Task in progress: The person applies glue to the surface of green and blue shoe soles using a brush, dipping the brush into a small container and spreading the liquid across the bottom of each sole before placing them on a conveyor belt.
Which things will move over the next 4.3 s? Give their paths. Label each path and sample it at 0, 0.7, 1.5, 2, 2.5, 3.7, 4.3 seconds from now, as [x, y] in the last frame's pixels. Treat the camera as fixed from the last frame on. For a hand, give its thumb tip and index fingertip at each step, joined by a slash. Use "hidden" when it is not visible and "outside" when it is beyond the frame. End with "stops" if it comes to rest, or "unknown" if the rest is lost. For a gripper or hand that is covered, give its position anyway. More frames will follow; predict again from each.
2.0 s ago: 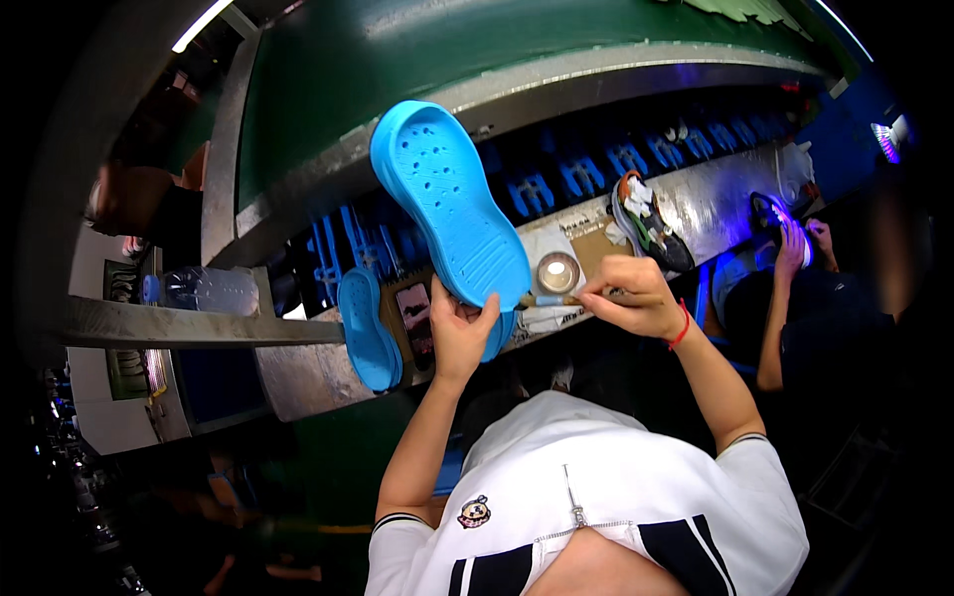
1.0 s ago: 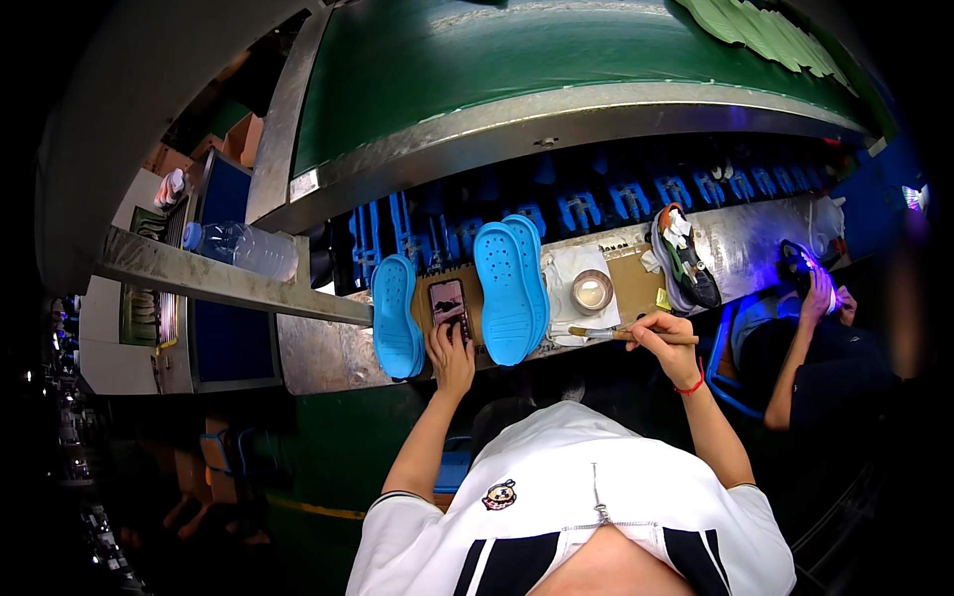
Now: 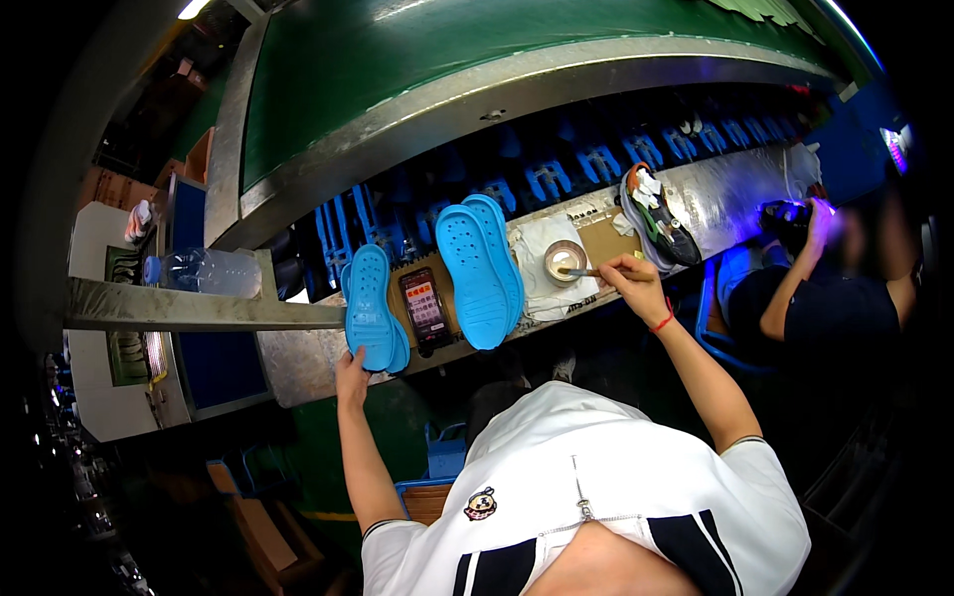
wooden-handled glue brush: [601, 273] [598, 264] [617, 300] [611, 299] [615, 295] [620, 296] [625, 304]
blue shoe sole: [368, 307] [421, 252] [471, 203] [474, 197] [479, 196] [504, 189] [506, 193]
left hand: [369, 347]/[364, 341] [468, 325]/[447, 294] [516, 286]/[493, 262] [520, 286]/[497, 262] [521, 284]/[500, 260] [534, 284]/[513, 256] [539, 288]/[517, 259]
right hand: [603, 271]/[601, 272] [597, 262]/[596, 262] [620, 294]/[615, 294] [609, 297]/[605, 299] [613, 293]/[613, 291] [620, 293]/[622, 293] [626, 298]/[625, 298]

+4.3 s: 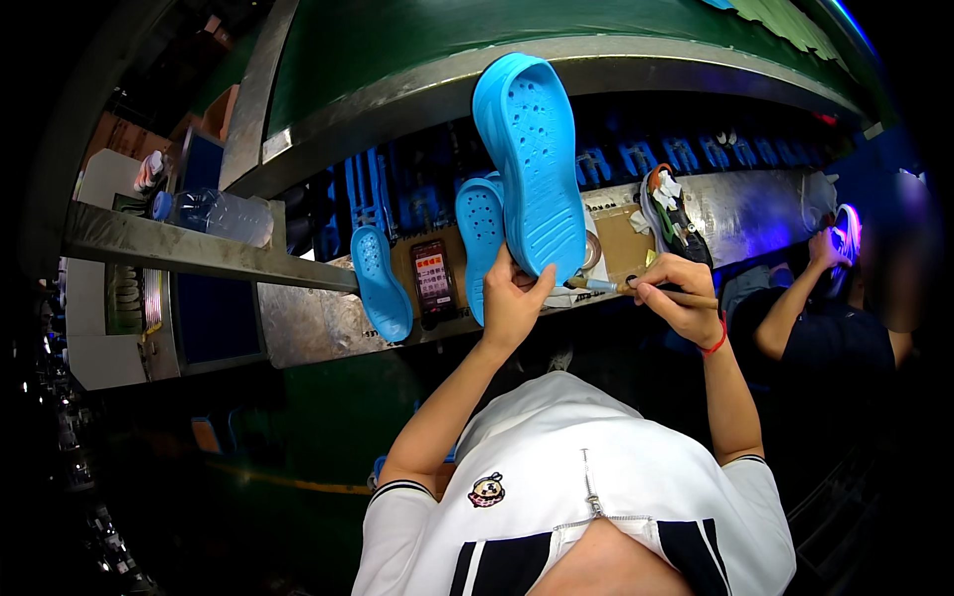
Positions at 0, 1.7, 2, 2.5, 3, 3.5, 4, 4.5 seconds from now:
wooden-handled glue brush: [641, 292] [675, 282] [682, 272] [634, 312] [625, 309] [610, 260] [607, 262] [636, 257]
blue shoe sole: [534, 168] [530, 147] outside hidden hidden hidden hidden hidden
blue shoe sole: [480, 246] [480, 246] [480, 246] [480, 246] [480, 246] [480, 246] [524, 219] [516, 179]
left hand: [556, 267]/[536, 236] [548, 239]/[513, 197] outside [449, 309]/[434, 291] [423, 254]/[411, 247] [470, 289]/[457, 288] [496, 319]/[476, 274] [520, 277]/[497, 242]
right hand: [642, 286]/[641, 286] [679, 281]/[676, 279] [694, 276]/[686, 276] [634, 307]/[630, 307] [626, 303]/[622, 303] [608, 262]/[608, 259] [602, 259]/[603, 256] [637, 253]/[633, 255]

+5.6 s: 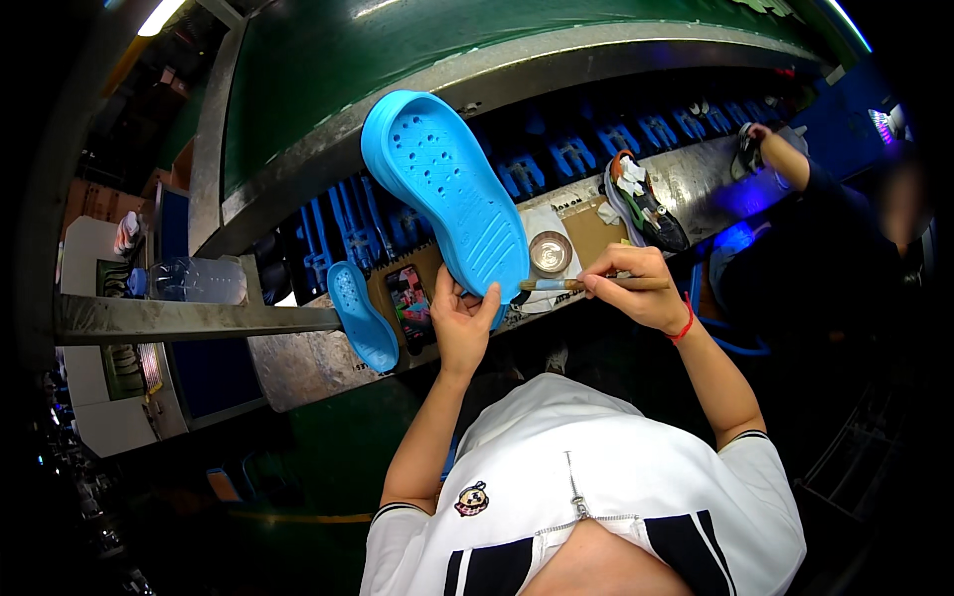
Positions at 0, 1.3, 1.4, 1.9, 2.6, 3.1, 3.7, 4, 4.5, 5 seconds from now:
wooden-handled glue brush: [593, 285] [656, 261] [646, 266] [621, 298] [604, 288] [578, 259] [587, 257] [608, 272] [585, 300] [590, 295]
blue shoe sole: [447, 197] outside outside hidden hidden hidden hidden hidden hidden hidden
blue shoe sole: [467, 264] [467, 264] [467, 264] [467, 264] [467, 264] [477, 259] [477, 237] [458, 206] [468, 196] [471, 206]
left hand: [496, 284]/[467, 251] [416, 68]/[399, 45] [389, 31]/[378, 9] [439, 323]/[420, 308] [471, 300]/[459, 299] [450, 290]/[442, 288] [498, 321]/[472, 275] [493, 291]/[466, 261] [502, 285]/[467, 248] [505, 286]/[470, 247]
right hand: [590, 288]/[588, 287] [674, 258]/[664, 257] [662, 261]/[652, 262] [626, 291]/[620, 294] [603, 283]/[600, 284] [572, 258]/[574, 255] [587, 252]/[587, 251] [609, 268]/[603, 268] [586, 302]/[584, 298] [592, 298]/[592, 298]

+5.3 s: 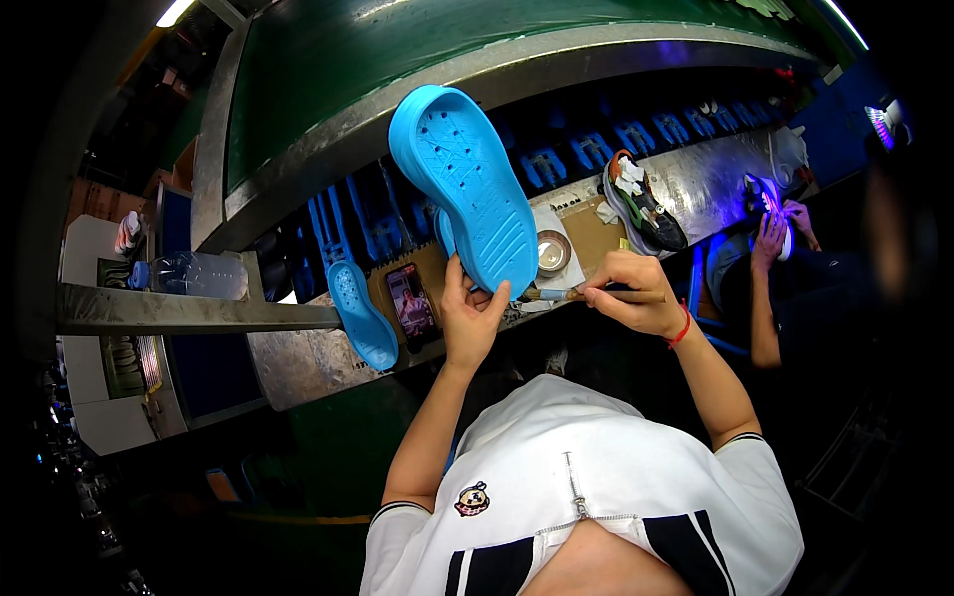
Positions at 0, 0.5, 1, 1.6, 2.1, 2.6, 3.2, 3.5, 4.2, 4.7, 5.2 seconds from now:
wooden-handled glue brush: [592, 295] [598, 294] [595, 299] [603, 288] [647, 271] [588, 269] [582, 261] [594, 258] [585, 302] [597, 293] [601, 291]
blue shoe sole: [467, 191] [474, 190] [476, 188] [478, 181] outside hidden hidden hidden hidden hidden hidden
blue shoe sole: [444, 232] [444, 232] [444, 232] [444, 232] [444, 232] [444, 232] [468, 249] [457, 238] [462, 205] [473, 203] [470, 203]
left hand: [507, 283]/[472, 242] [510, 283]/[477, 244] [512, 283]/[478, 243] [519, 277]/[487, 238] outside/[378, 1] [474, 314]/[445, 301] [460, 316]/[448, 295] [497, 313]/[474, 274] [507, 290]/[480, 259] [512, 292]/[487, 259] [513, 292]/[488, 258]
right hand: [594, 293]/[597, 293] [599, 291]/[600, 290] [594, 295]/[597, 294] [605, 286]/[608, 286] [662, 265]/[652, 266] [587, 273]/[588, 268] [581, 260]/[580, 256] [594, 256]/[593, 257] [588, 302]/[588, 301] [598, 295]/[600, 295] [602, 292]/[604, 291]

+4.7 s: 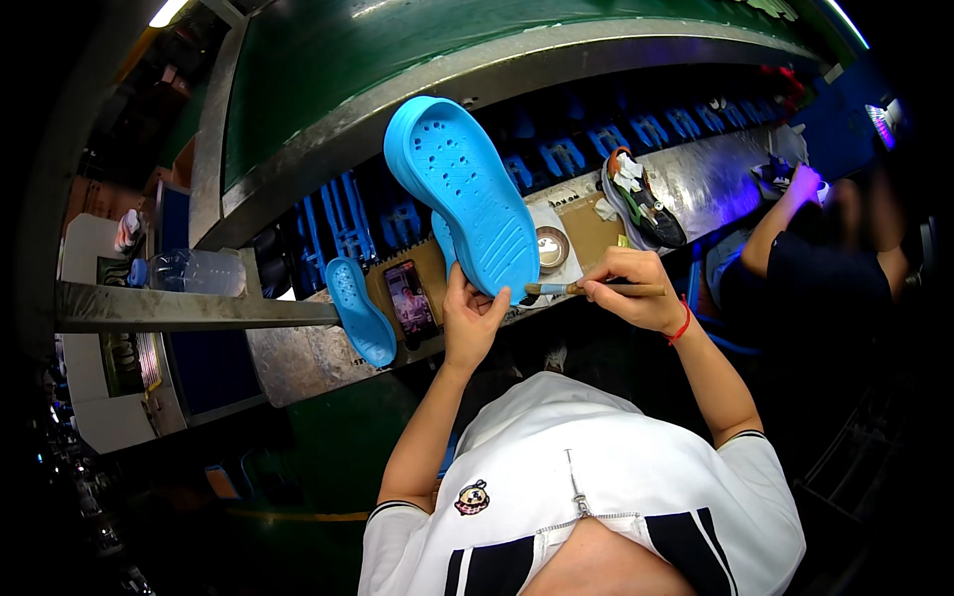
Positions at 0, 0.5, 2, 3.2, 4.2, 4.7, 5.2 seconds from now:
wooden-handled glue brush: [593, 289] [597, 288] [575, 253] [579, 284] [591, 274] [599, 276] [588, 286]
blue shoe sole: [443, 238] [443, 238] [454, 252] [447, 193] [466, 185] stops
left hand: [508, 289]/[483, 256] [509, 288]/[484, 255] [442, 294]/[446, 286] [496, 270]/[469, 244] [507, 269]/[487, 248] stops
right hand: [594, 292]/[596, 291] [598, 288]/[600, 287] [572, 252]/[574, 250] [579, 282]/[578, 282] [589, 276]/[588, 274] [596, 276]/[596, 274] [587, 289]/[590, 288]

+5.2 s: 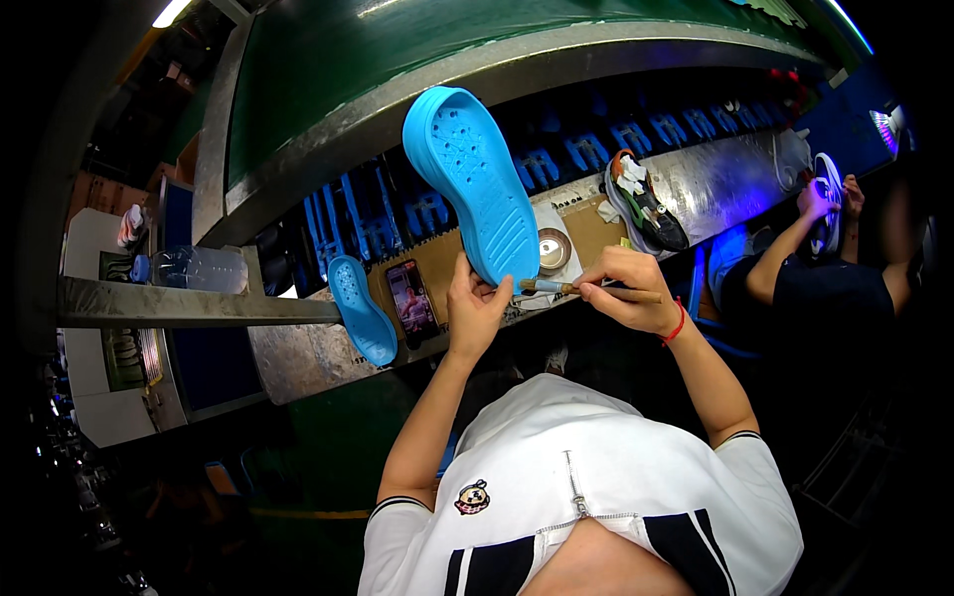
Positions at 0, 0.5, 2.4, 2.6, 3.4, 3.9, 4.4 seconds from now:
wooden-handled glue brush: [589, 291] [600, 282] [582, 248] [588, 252] [586, 287] [589, 284] [598, 281]
blue shoe sole: [361, 311] [361, 311] [426, 233] [453, 205] [454, 191] [459, 187] [465, 187]
left hand: [510, 275]/[490, 253] [513, 276]/[494, 253] [469, 306]/[454, 278] [495, 282]/[478, 256] [501, 273]/[481, 251] stops
right hand: [588, 293]/[591, 293] [598, 285]/[600, 283] [578, 246]/[576, 246] [587, 245]/[584, 248] [580, 279]/[578, 279] [583, 279]/[580, 279] [590, 275]/[589, 275]

